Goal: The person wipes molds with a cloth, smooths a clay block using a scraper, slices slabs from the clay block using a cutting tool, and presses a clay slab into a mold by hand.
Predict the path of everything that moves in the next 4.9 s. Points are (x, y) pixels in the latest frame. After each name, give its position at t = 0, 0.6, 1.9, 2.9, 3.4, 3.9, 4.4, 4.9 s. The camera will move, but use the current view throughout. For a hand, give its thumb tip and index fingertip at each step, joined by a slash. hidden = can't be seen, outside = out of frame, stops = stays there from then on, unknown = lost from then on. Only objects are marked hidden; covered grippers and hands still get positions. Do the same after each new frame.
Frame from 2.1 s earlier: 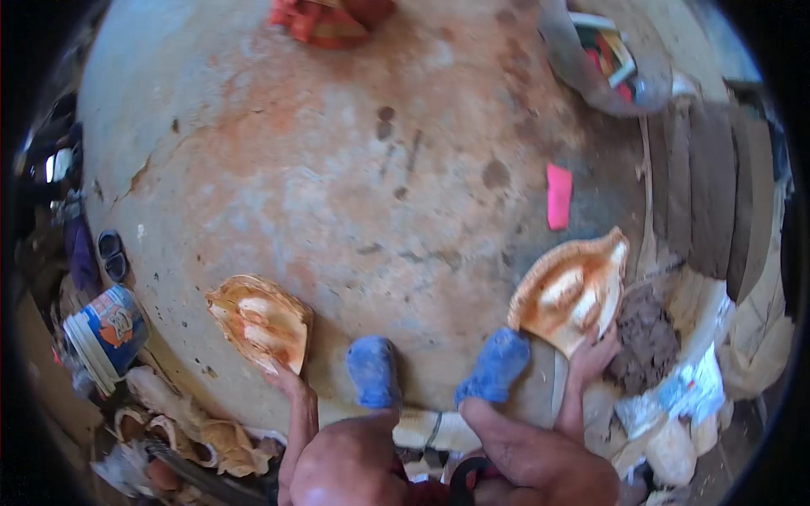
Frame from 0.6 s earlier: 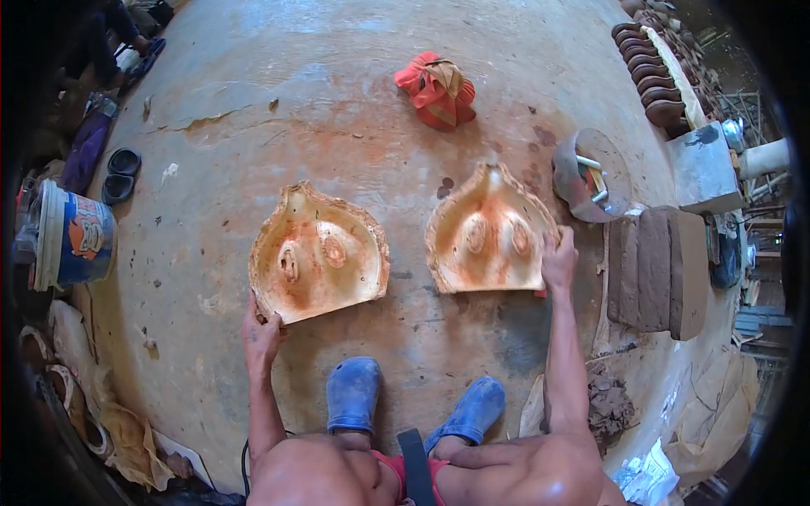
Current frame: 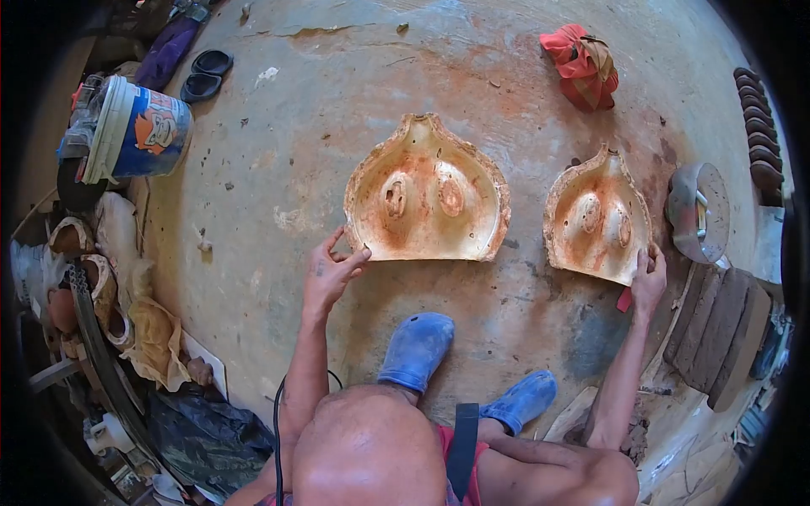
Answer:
plaster mold half: (427, 196) (428, 195) (428, 195) (428, 195) (413, 197) (413, 209) (410, 214) (444, 182)
red cloth bundle: (581, 68) (581, 68) (581, 68) (547, 126) (429, 180) (396, 144) (368, 142) (350, 203)
left hand: (364, 258)/(343, 232) (412, 271)/(418, 219) (296, 134)/(285, 129) (300, 133)/(286, 131) (354, 204)/(342, 186) (353, 205)/(343, 187) (335, 201)/(340, 186) (309, 220)/(331, 194)
right hand: (644, 251)/(651, 244) (568, 306)/(581, 289) (644, 196)/(649, 167) (573, 116)/(587, 93) (439, 174)/(450, 146) (404, 123)/(407, 106) (375, 151)/(380, 129) (359, 214)/(362, 191)

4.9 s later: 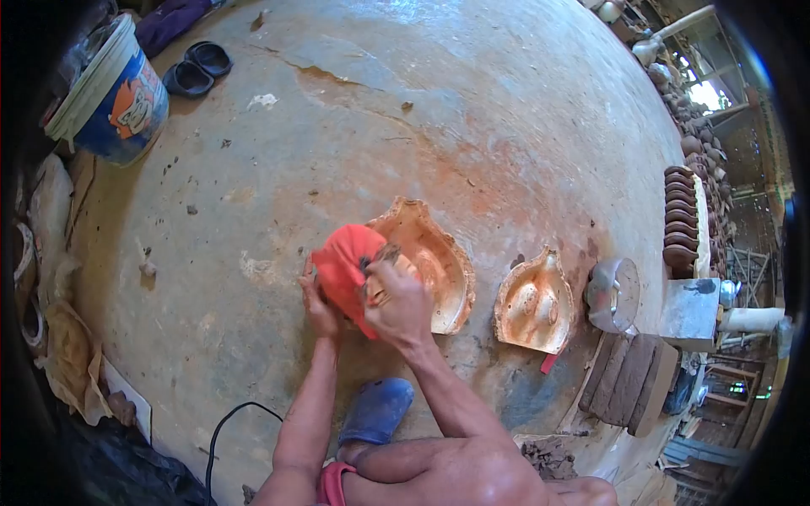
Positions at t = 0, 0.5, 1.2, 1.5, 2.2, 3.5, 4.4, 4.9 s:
plaster mold half: (418, 263) (407, 262) (386, 271) (381, 267) (397, 271) stops
red cloth bundle: (354, 275) (369, 308) (445, 294) (496, 318) (533, 308) (572, 259) (570, 324) (560, 336)
left hand: (296, 279)/(313, 255) (294, 276)/(312, 254) (333, 271)/(325, 252) (324, 240)/(322, 224) (491, 340)/(503, 296) (501, 344)/(503, 299) stops
right hand: (366, 288)/(374, 268) (381, 332)/(394, 310) (452, 300)/(471, 287) (513, 331)/(531, 324) (546, 312)/(560, 307) (585, 251)/(595, 249) (582, 331)/(594, 329) (570, 340)/(583, 339)

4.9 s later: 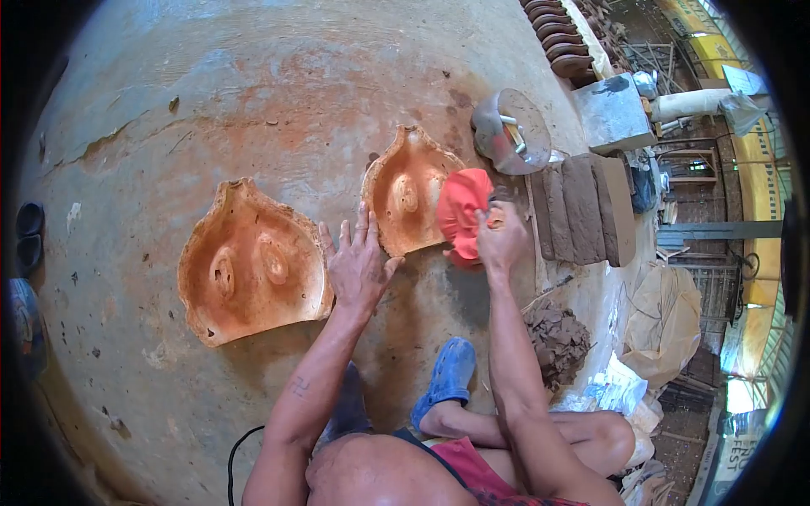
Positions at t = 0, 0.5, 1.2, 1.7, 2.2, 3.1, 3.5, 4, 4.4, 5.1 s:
plaster mold half: (252, 267) (252, 267) (252, 267) (252, 267) (252, 267) (252, 267) (249, 264) (244, 266) (201, 282) (199, 281)
plaster mold half: (411, 194) (411, 194) (411, 194) (411, 194) (411, 194) (411, 194) (422, 192) (393, 179) (387, 176) (387, 176)
red cloth bundle: (466, 215) (490, 204) (473, 219) (420, 157) (377, 69) (318, 67) stops
left hand: (399, 261)/(368, 213) (398, 262)/(369, 213) (399, 261)/(368, 212) (400, 260)/(371, 211) (398, 261)/(369, 213) (399, 262)/(377, 212) (197, 256)/(171, 241) (178, 290)/(178, 296) (145, 309)/(145, 310) unknown
right hand: (480, 213)/(495, 204) (503, 199)/(520, 194) (487, 214)/(502, 203) (446, 142)/(454, 128) (388, 40)/(391, 33) (518, 201)/(515, 197) (473, 215)/(478, 222) (450, 198)/(455, 205) (485, 201)/(485, 195) unknown

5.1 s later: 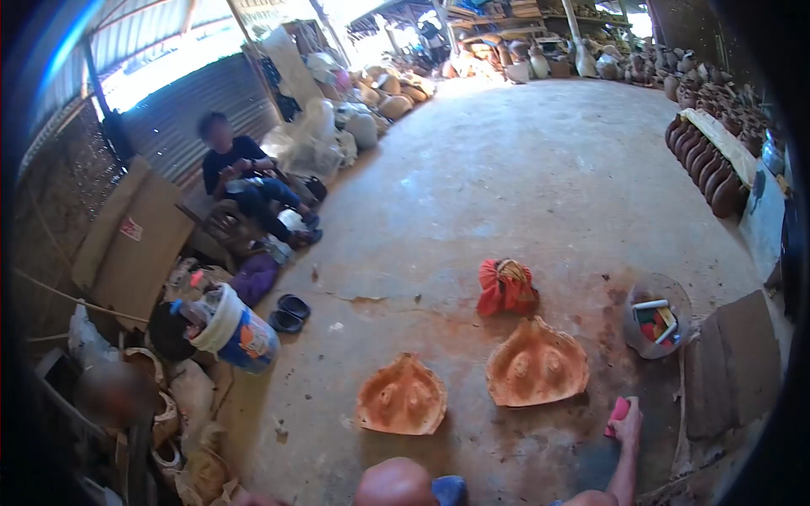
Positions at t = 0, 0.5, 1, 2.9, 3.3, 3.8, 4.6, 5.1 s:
pink plastic scraper: (612, 414) (617, 417) (618, 417) (670, 299) (659, 311) (663, 300) (718, 233) hidden

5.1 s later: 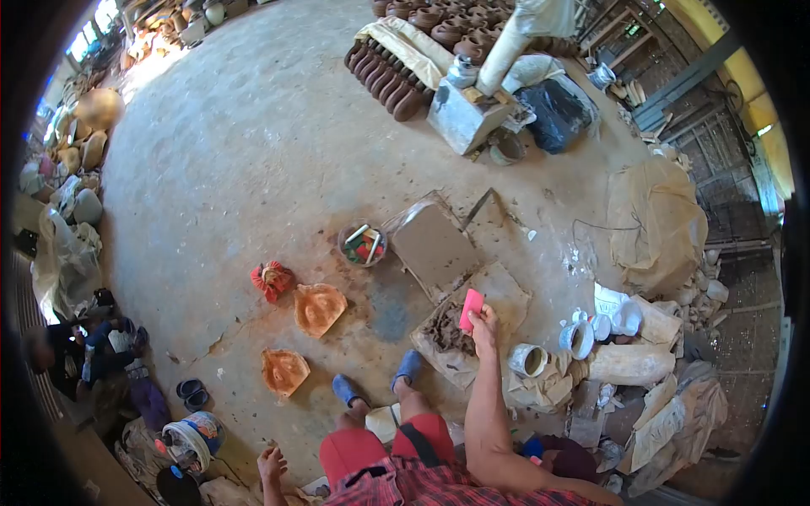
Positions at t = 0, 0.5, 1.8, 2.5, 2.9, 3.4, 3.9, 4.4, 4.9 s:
pink plastic scraper: (472, 310) (526, 299) (481, 190) (466, 170) (465, 176) (472, 176) (487, 192) (476, 222) (473, 256)
left hand: (277, 447)/(276, 447) (350, 430)/(346, 429) (395, 316)/(387, 319) (217, 144)/(103, 123) (335, 338)/(260, 327) (400, 48)/(366, 1) (449, 340)/(435, 347) (404, 345)/(400, 349) (424, 298)/(417, 302)
right hand: (470, 310)/(473, 304) (521, 298)/(523, 290) (480, 194)/(476, 188) (466, 170)/(460, 163) (466, 177)/(459, 170) (474, 178)/(470, 171) (488, 194)/(485, 190) (477, 227)/(474, 222) (474, 258)/(475, 256)

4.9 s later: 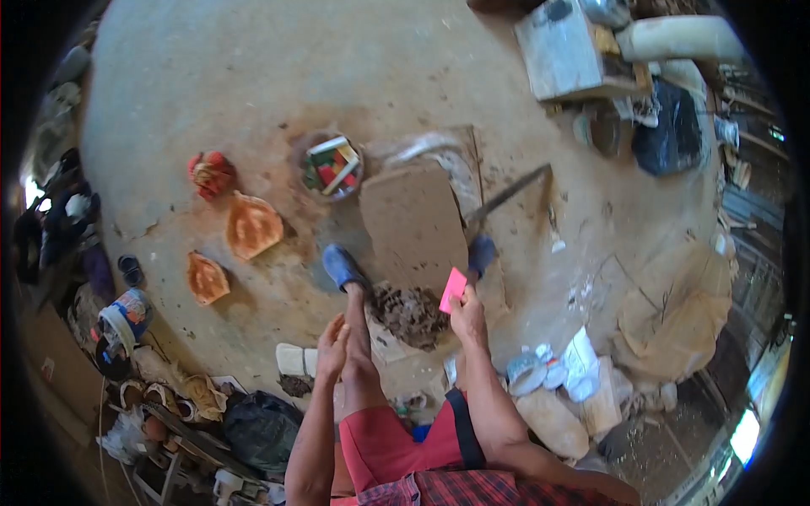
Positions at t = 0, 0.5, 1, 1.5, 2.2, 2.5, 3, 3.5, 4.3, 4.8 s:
pink plastic scraper: (453, 290) (461, 266) (438, 177) (403, 177) (379, 247) (390, 279) (411, 274) (396, 254) (434, 279) (430, 267)
left hand: (347, 327)/(342, 317) (378, 275)/(377, 279) (378, 274)/(387, 277) (376, 273)/(392, 276) (369, 285)/(399, 282) (363, 292)/(398, 282) (376, 288)/(412, 278) (380, 288)/(417, 280) (387, 283)/(423, 276) (376, 285)/(390, 281)
right hand: (452, 297)/(456, 291) (457, 269)/(459, 270) (425, 186)/(428, 190) (404, 193)/(406, 187) (391, 252)/(383, 242) (405, 281)/(397, 270) (421, 279)/(413, 268) (412, 261)/(402, 250) (442, 288)/(436, 278) (429, 281)/(428, 272)

